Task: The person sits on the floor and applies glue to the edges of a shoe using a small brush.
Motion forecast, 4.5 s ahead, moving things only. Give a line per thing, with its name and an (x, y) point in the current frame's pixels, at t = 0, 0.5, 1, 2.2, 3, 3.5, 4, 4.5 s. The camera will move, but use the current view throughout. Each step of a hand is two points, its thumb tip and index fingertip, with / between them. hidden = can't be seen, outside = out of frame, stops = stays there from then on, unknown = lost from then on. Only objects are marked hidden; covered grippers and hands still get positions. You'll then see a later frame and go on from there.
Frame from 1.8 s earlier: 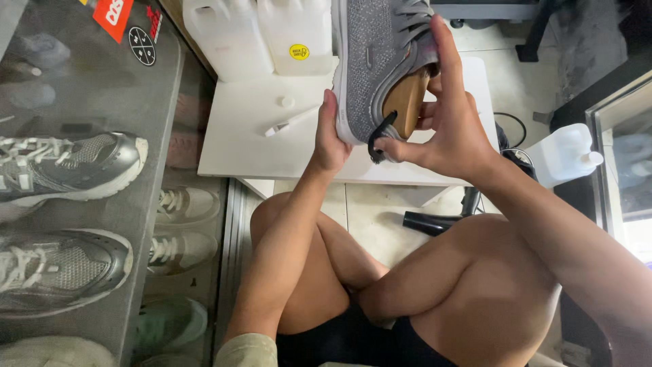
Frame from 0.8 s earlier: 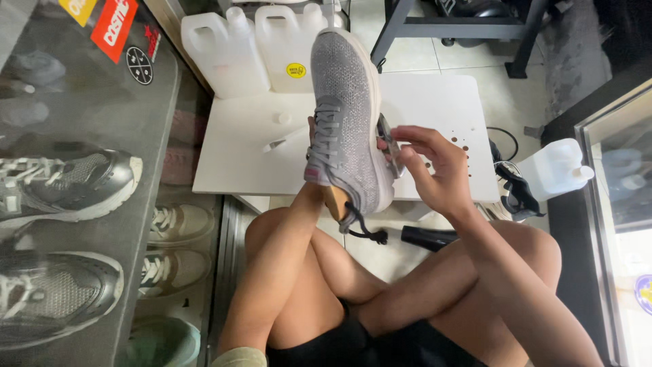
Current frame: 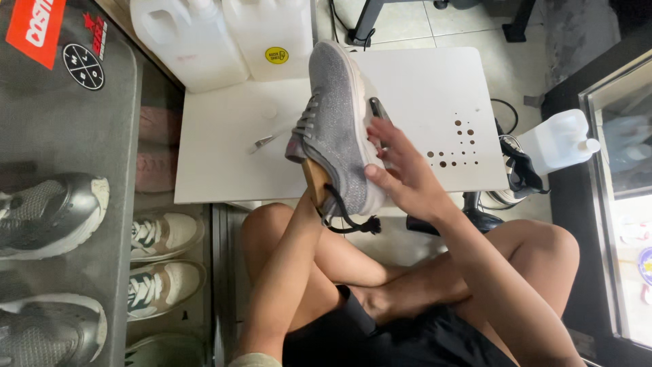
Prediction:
grey knit sneaker with wooden last: (336, 133) (366, 122) (413, 114) (460, 129) (520, 138) (543, 141) (583, 152) (603, 161)
left hand: (354, 133)/(380, 136) (385, 165)/(322, 94) (427, 162)/(353, 110) (442, 118)/(380, 55) (470, 130)/(423, 61) (448, 139)/(429, 73) (506, 153)/(476, 89) (486, 151)/(449, 73)
right hand: (366, 171)/(376, 124) (407, 165)/(392, 135) (434, 159)/(425, 135) (462, 122)/(420, 133) (522, 122)/(446, 93) (489, 153)/(484, 96) (555, 138)/(512, 104) (571, 125)/(528, 88)

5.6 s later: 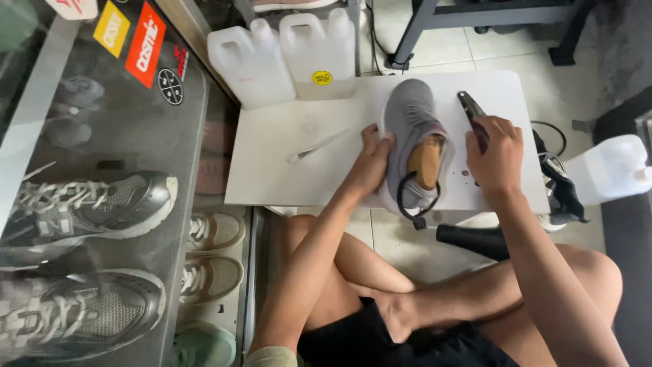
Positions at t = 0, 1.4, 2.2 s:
grey knit sneaker with wooden last: (416, 148) (358, 150) (358, 150)
small white brush: (318, 147) (318, 147) (351, 140)
metal shoehorn: (474, 117) (460, 132) hidden
translucent plastic glue jug: (252, 67) (277, 104) (322, 116)
left hand: (393, 137)/(380, 129) (299, 68)/(265, 77) (347, 77)/(340, 82)
right hand: (471, 140)/(474, 125) (340, 139)/(331, 129) (369, 145)/(362, 145)

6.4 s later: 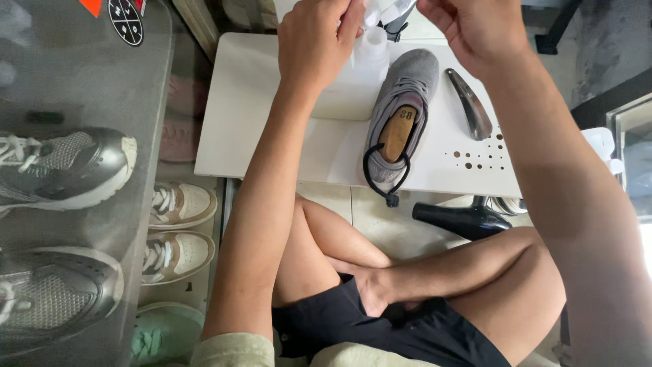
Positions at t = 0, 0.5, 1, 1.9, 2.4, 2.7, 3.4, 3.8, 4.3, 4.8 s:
grey knit sneaker with wooden last: (401, 117) (401, 117) (401, 117) (401, 117) (401, 117) (401, 117) (401, 117) (409, 121) (414, 147) (395, 141)
small white brush: (402, 14) (402, 23) (457, 13) (465, 25) (458, 21) (453, 19) (452, 30) (459, 41) (520, 152) (496, 179)
translucent plastic glue jug: (348, 80) (350, 79) (350, 75) (346, 65) stops
left hand: (353, 9)/(351, 32) (359, 6)/(350, 36) outside/(352, 10) (311, 142)/(314, 144) (288, 150)/(315, 138) (358, 157)/(360, 145) (333, 141)/(333, 159) (407, 184)/(370, 137) (361, 172)/(382, 111) (342, 138)/(372, 100)
right hand: outside (417, 2)/(418, 26) outside/(468, 24) (483, 3)/(473, 37) (481, 5)/(467, 32) (477, 4)/(463, 31) (473, 14)/(467, 47) (490, 21)/(479, 53) (545, 135)/(520, 149) (518, 167)/(498, 176)

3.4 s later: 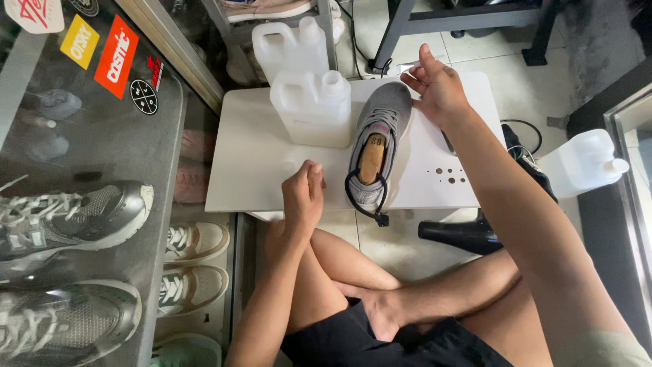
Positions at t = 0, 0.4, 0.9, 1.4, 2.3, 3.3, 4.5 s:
grey knit sneaker with wooden last: (379, 145) (384, 147) (394, 169) (380, 165) (361, 154) stops
small white brush: (411, 66) (416, 75) (488, 163) (471, 191) (478, 174) (473, 162) (506, 166)
left hand: (316, 172)/(320, 187) (384, 204)/(344, 165) (342, 196)/(355, 141) (326, 168)/(348, 133) (441, 171)/(418, 166) stops
right hand: (425, 51)/(427, 78) (438, 56)/(436, 82) (506, 145)/(489, 161) (489, 177)/(473, 188) (485, 169)/(480, 170) (471, 155)/(473, 158) (506, 167)/(515, 165)

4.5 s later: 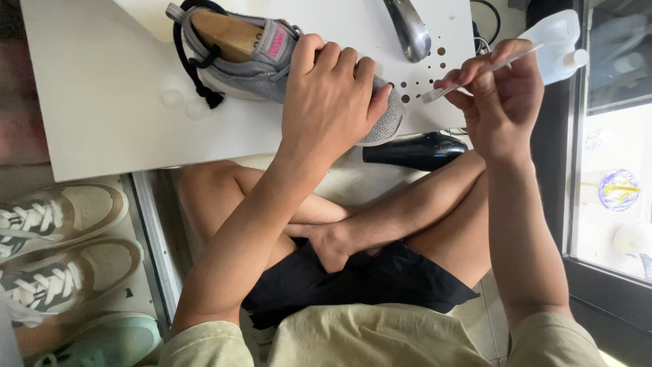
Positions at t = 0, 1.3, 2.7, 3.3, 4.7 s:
grey knit sneaker with wooden last: (280, 66) (285, 48) (296, 44) (284, 42) (283, 49)
small white brush: (479, 73) (476, 42) (495, 16) (470, 44) (464, 24)
left hand: (391, 85)/(357, 86) (367, 146)/(397, 65) (431, 91)/(402, 29) (421, 90)/(394, 33) (415, 91)/(379, 36)
right hand: (480, 76)/(491, 72) (474, 51)/(474, 36) (501, 23)/(507, 12) (470, 49)/(475, 43) (472, 27)/(476, 26)

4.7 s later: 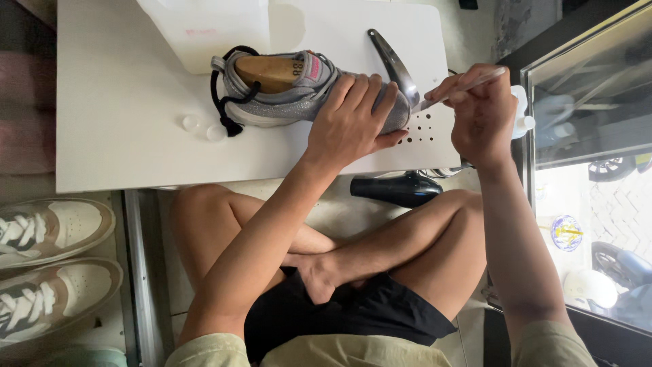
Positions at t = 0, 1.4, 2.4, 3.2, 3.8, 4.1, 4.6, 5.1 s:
small white brush: (455, 90) (467, 86) (458, 93) (454, 101) (451, 109) (453, 104) (461, 98) (470, 83)
right hand: (462, 92)/(464, 92) (468, 88)/(473, 81) (455, 89)/(470, 92) (468, 107)/(472, 95) (466, 111)/(469, 105) (476, 98)/(475, 102) (482, 92)/(485, 95) (473, 78)/(495, 75)

